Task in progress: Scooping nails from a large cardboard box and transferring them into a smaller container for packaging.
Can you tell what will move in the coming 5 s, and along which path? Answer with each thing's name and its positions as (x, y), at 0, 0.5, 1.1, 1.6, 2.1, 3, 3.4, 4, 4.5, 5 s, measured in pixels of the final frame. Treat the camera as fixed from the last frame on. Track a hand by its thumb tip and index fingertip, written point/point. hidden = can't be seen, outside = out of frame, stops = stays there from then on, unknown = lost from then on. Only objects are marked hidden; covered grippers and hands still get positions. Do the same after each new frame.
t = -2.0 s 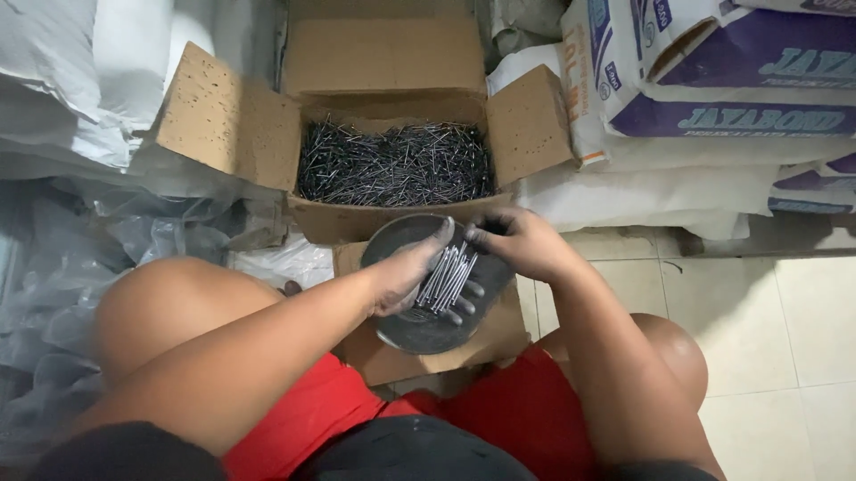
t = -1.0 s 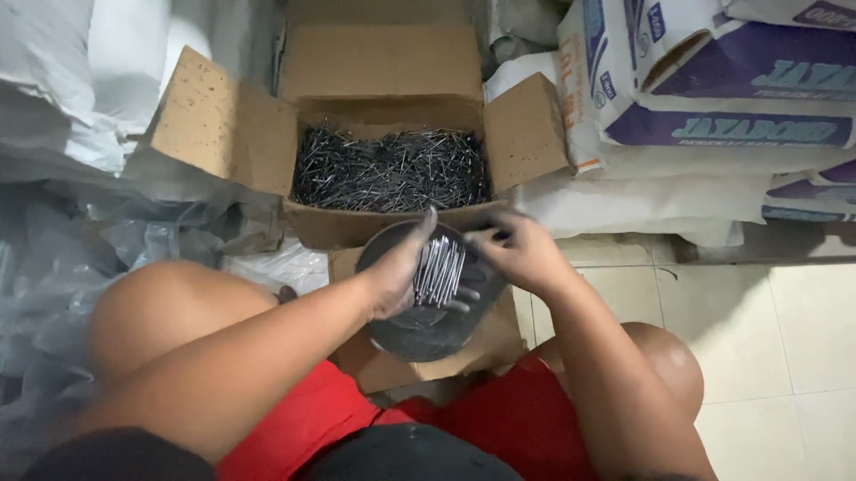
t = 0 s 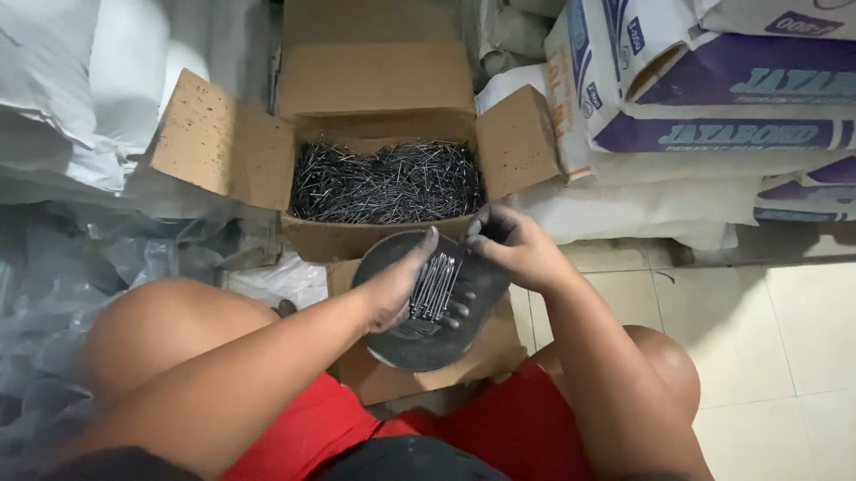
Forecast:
bunch of steel nails: (433, 287) (420, 262) (391, 238) (405, 239) (406, 238) (420, 262) (412, 259) (410, 273) stops
small clear plastic bag: (424, 314) (424, 314) (416, 303) (424, 298) (427, 296) (427, 296) (427, 296) (425, 291) (433, 283) (436, 293)
left hand: (449, 223)/(461, 251) (420, 200)/(438, 228) (392, 183)/(397, 219) (375, 181)/(430, 216) (371, 185)/(425, 210) (412, 212)/(445, 230) (435, 213)/(425, 234) (412, 284)/(398, 283) (410, 272)/(401, 271) (416, 228)/(433, 246)
right hand: (474, 240)/(473, 231) (441, 270)/(437, 266) (419, 278)/(418, 269) (419, 255)/(422, 249) (464, 245)/(468, 237) (421, 303)/(439, 225) (440, 263)/(456, 203) (451, 287)/(456, 283) (456, 267)/(455, 255) (416, 313)/(445, 231)

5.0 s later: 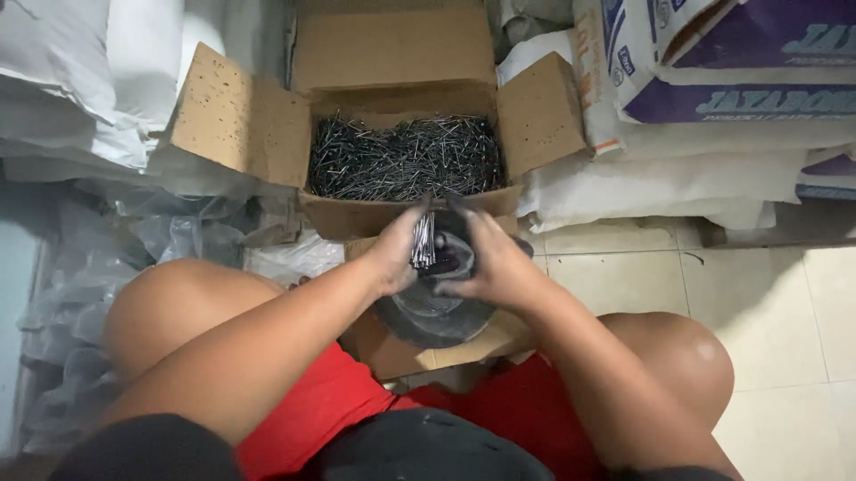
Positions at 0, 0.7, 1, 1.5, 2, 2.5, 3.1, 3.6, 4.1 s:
bunch of steel nails: (424, 242) (437, 253) (435, 253) (435, 244) (439, 244) (421, 227) (433, 231) stops
left hand: (428, 202)/(446, 221) (434, 200)/(458, 229) (431, 196)/(457, 228) (457, 246)/(451, 243) (458, 250)/(445, 255) (428, 217)/(424, 234) (431, 239)/(416, 235) stops
right hand: (428, 288)/(458, 204) (427, 280)/(444, 220) (436, 282)/(441, 217) (472, 225)/(481, 217) (454, 236)/(462, 229) (474, 208)/(477, 207) (460, 240)/(466, 218) (455, 260)/(459, 240) (460, 262)/(462, 240)

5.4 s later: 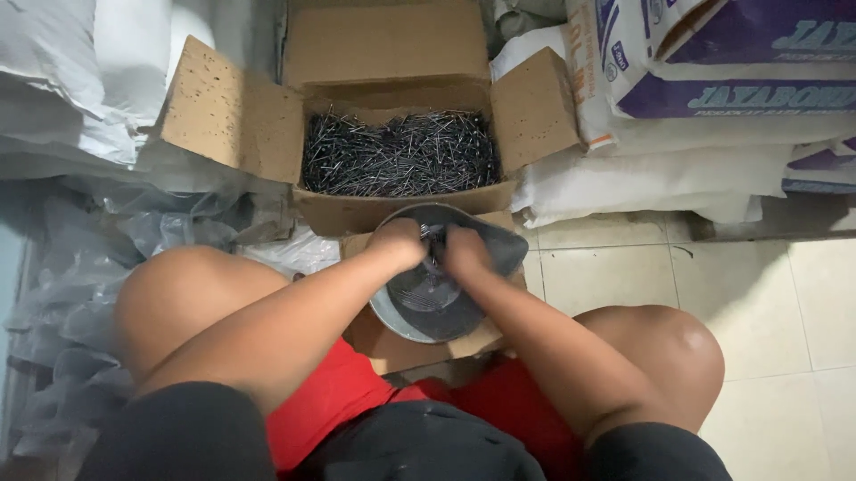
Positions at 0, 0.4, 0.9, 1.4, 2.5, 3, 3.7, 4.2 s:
bunch of steel nails: (427, 234) (424, 234) (429, 244) (419, 229) (431, 235) (435, 234) (409, 214) (423, 224)
left hand: (421, 244)/(409, 241) (420, 243)/(407, 242) (418, 256)/(407, 253) (416, 239)/(406, 242) (441, 246)/(441, 242) (447, 246)/(440, 247) (413, 227)/(402, 224) (428, 234)/(413, 233)
right hand: (451, 248)/(453, 243) (458, 252)/(457, 245) (456, 278)/(451, 275) (460, 277)/(454, 269) (455, 224)/(467, 221) (450, 228)/(458, 222) (468, 212)/(467, 210) (439, 251)/(448, 237)

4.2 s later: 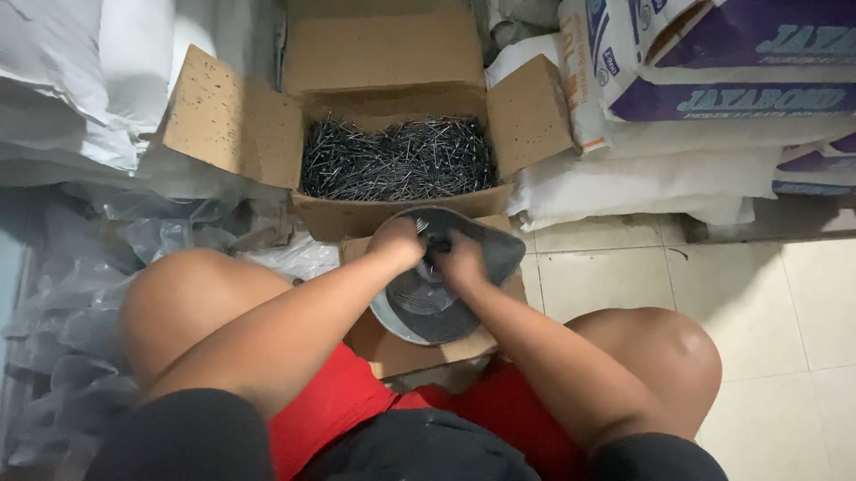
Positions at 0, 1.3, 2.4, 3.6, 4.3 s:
bunch of steel nails: (420, 228) (427, 236) (420, 236) (420, 234) (402, 238)
left hand: (425, 238)/(411, 237) (443, 228)/(441, 235) (437, 229)/(426, 238) (425, 248)/(410, 242) (407, 240)/(409, 247)
right hand: (436, 255)/(445, 240) (430, 272)/(449, 204) (447, 223)/(453, 219) (452, 260)/(452, 233) (452, 245)/(456, 241)

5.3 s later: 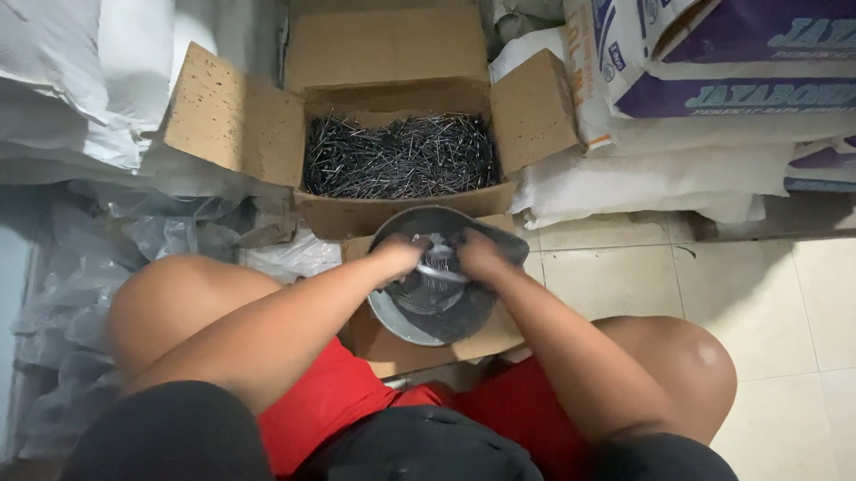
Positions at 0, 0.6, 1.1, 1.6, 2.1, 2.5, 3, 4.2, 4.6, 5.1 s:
bunch of steel nails: (416, 244) (430, 248) (418, 224) (437, 257) (437, 247) (440, 246) (438, 239) (425, 237) (421, 224) (441, 239)
small clear plastic bag: (440, 261) (445, 257) (438, 265) (442, 270) (447, 277) (447, 277) (447, 277) (440, 264) (448, 268) (448, 268)
left hand: (427, 243)/(417, 261) (426, 252)/(420, 241) (425, 237)/(416, 239) (435, 194)/(460, 230) (455, 252)/(449, 246) (445, 260)/(442, 240) (453, 255)/(444, 237) (429, 248)/(415, 245) (429, 236)/(427, 243) (452, 252)/(441, 252)
right hand: (458, 246)/(464, 235) (453, 290)/(454, 287) (441, 288)/(443, 278) (430, 302)/(443, 225) (454, 246)/(473, 212) (451, 241)/(462, 239) (450, 235)/(459, 234) (455, 264)/(453, 256) (461, 249)/(473, 233) (459, 232)/(463, 225)

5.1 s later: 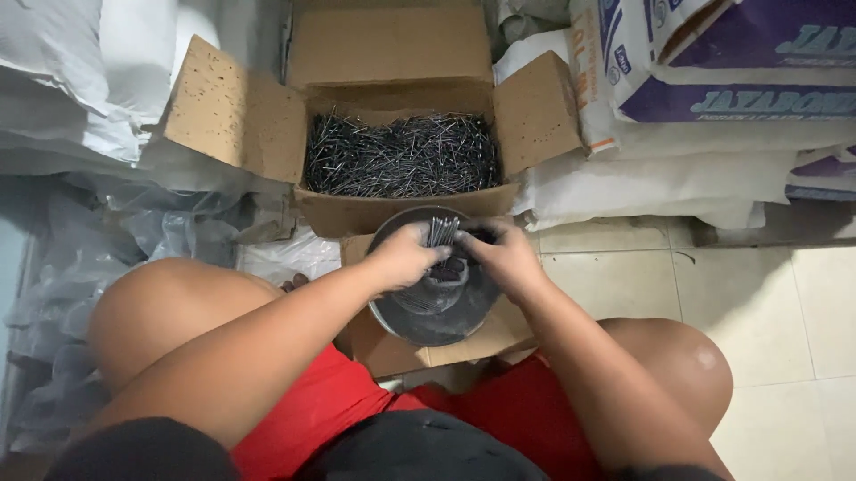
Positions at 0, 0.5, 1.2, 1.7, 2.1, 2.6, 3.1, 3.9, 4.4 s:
bunch of steel nails: (441, 240) (433, 229) (422, 243) (425, 245) (424, 244) (422, 244) (436, 239) stops
left hand: (452, 254)/(441, 254) (443, 240)/(440, 240) (423, 256)/(410, 254) (430, 258)/(413, 256) (424, 262)/(411, 259) (424, 259)/(412, 259) (442, 245)/(437, 254) (457, 250)/(445, 251) (456, 249)/(439, 250)
right hand: (460, 234)/(463, 228) (470, 218)/(474, 218) (443, 266)/(440, 259) (442, 260)/(441, 257) (449, 245)/(456, 226) (446, 261)/(444, 252) (458, 235)/(464, 236) (454, 229)/(463, 230) (455, 236)/(461, 233)

